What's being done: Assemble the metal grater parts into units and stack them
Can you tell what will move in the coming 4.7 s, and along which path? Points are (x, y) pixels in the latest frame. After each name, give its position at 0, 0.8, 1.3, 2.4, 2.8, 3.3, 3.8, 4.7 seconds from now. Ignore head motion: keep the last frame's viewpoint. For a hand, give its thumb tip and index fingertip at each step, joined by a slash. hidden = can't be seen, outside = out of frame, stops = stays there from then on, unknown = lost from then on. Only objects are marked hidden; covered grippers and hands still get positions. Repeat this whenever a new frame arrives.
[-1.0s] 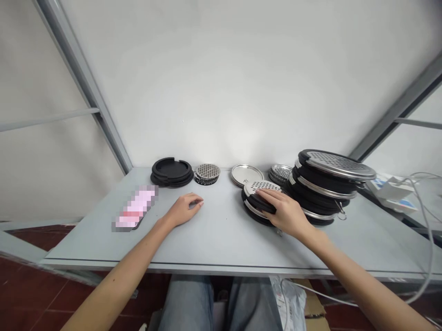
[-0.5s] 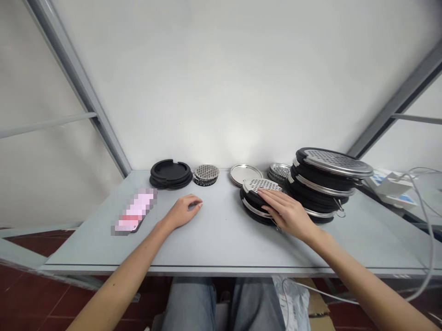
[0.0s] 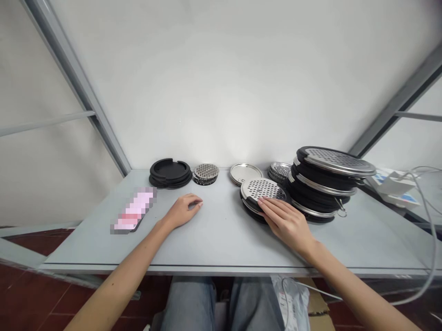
shallow round steel tray: (246, 173) (246, 173) (246, 173) (246, 173) (246, 173) (246, 173) (246, 172) (236, 171)
left hand: (202, 203)/(204, 203) (251, 211)/(244, 185) (248, 212)/(246, 186) (201, 191)/(203, 187) (207, 201)/(204, 191) stops
right hand: (265, 212)/(255, 202) (269, 209)/(263, 197) (269, 210)/(263, 201) (214, 194)/(218, 188) (216, 189)/(221, 179) (219, 184)/(228, 172) (221, 182)/(228, 177) (223, 177)/(220, 163)

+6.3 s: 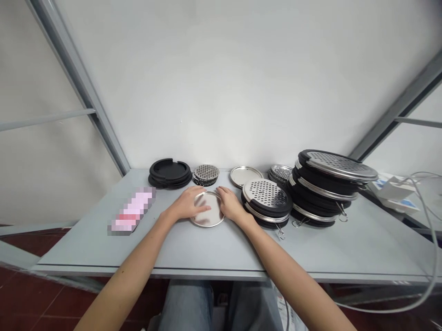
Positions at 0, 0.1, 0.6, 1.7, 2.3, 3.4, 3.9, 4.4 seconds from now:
spiked perforated steel disc: (207, 171) (207, 171) (207, 171) (207, 171) (207, 171) (206, 183) (206, 188) (207, 183)
left hand: (209, 208)/(208, 191) (211, 219)/(210, 191) (208, 224)/(209, 191) (209, 209)/(210, 193) (206, 201)/(205, 190) (197, 188)/(198, 184) (197, 188)/(194, 186) (195, 188)/(193, 192)
right hand: (223, 199)/(215, 190) (224, 198)/(216, 188) (217, 196)/(217, 194) (213, 191)/(216, 183) (206, 189)/(208, 181) (218, 181)/(208, 178) (218, 185)/(210, 183) (225, 177)/(219, 176)

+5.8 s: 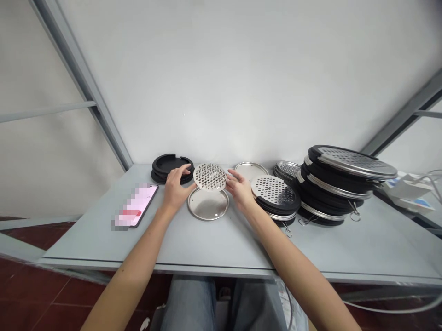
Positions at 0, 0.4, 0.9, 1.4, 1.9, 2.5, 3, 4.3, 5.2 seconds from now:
spiked perforated steel disc: (210, 177) (213, 191) (211, 198) (210, 200) (210, 201) (209, 201) (209, 202) (214, 202) (214, 201)
left hand: (196, 180)/(191, 165) (191, 179)/(195, 174) (203, 217)/(206, 179) (202, 220)/(209, 187) (203, 222)/(207, 187) (203, 221)/(205, 186) (204, 222)/(207, 187) (213, 210)/(210, 188) (212, 216)/(209, 189)
right hand: (226, 181)/(228, 171) (227, 183)/(223, 175) (226, 191)/(218, 183) (219, 185)/(215, 185) (218, 187)/(216, 188) (213, 190)/(212, 187) (215, 195)/(211, 190) (221, 193)/(215, 188) (221, 191)/(217, 190)

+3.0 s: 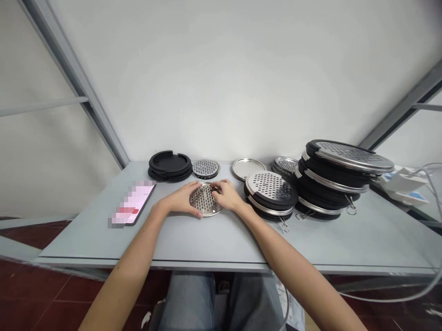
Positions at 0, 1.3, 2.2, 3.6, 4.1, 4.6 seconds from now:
left hand: (201, 219)/(204, 184) (210, 207)/(207, 184) (209, 212)/(207, 186) stops
right hand: (213, 191)/(209, 187) (219, 189)/(213, 185) (218, 187)/(214, 187) (215, 181)/(214, 187) (214, 182)/(214, 187) (214, 185)/(215, 186)

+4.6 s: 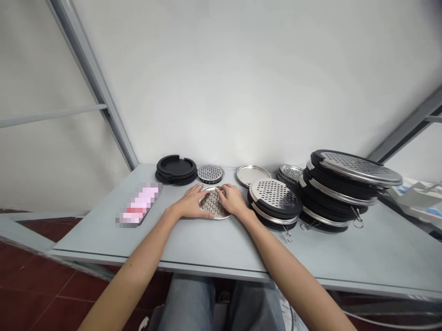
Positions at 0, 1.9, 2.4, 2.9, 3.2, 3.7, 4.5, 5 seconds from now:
rimmed perforated steel lid: (292, 172) (286, 172) (282, 171) (270, 165) (261, 160) (210, 166) (214, 181) (218, 197)
right hand: (218, 190)/(218, 191) (270, 172)/(275, 169) (273, 173)/(277, 168) unknown

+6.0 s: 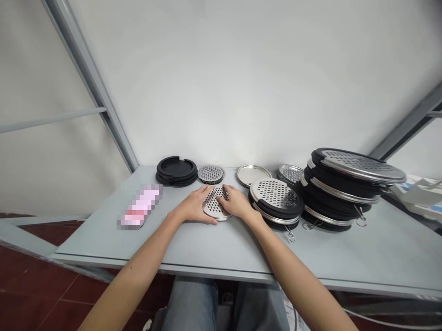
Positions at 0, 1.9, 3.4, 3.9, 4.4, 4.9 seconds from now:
rimmed perforated steel lid: (218, 202) (211, 177) (209, 188) (211, 186) (210, 184) (215, 177)
left hand: (216, 225)/(216, 186) (199, 178)/(199, 177) (211, 195)/(211, 185) (211, 196)/(213, 185) (209, 196)/(208, 181) (209, 196)/(197, 166)
right hand: (218, 196)/(221, 187) (230, 177)/(222, 181) (223, 189)/(216, 185) (221, 193)/(219, 178) (226, 186)/(220, 181) (233, 183)/(227, 183)

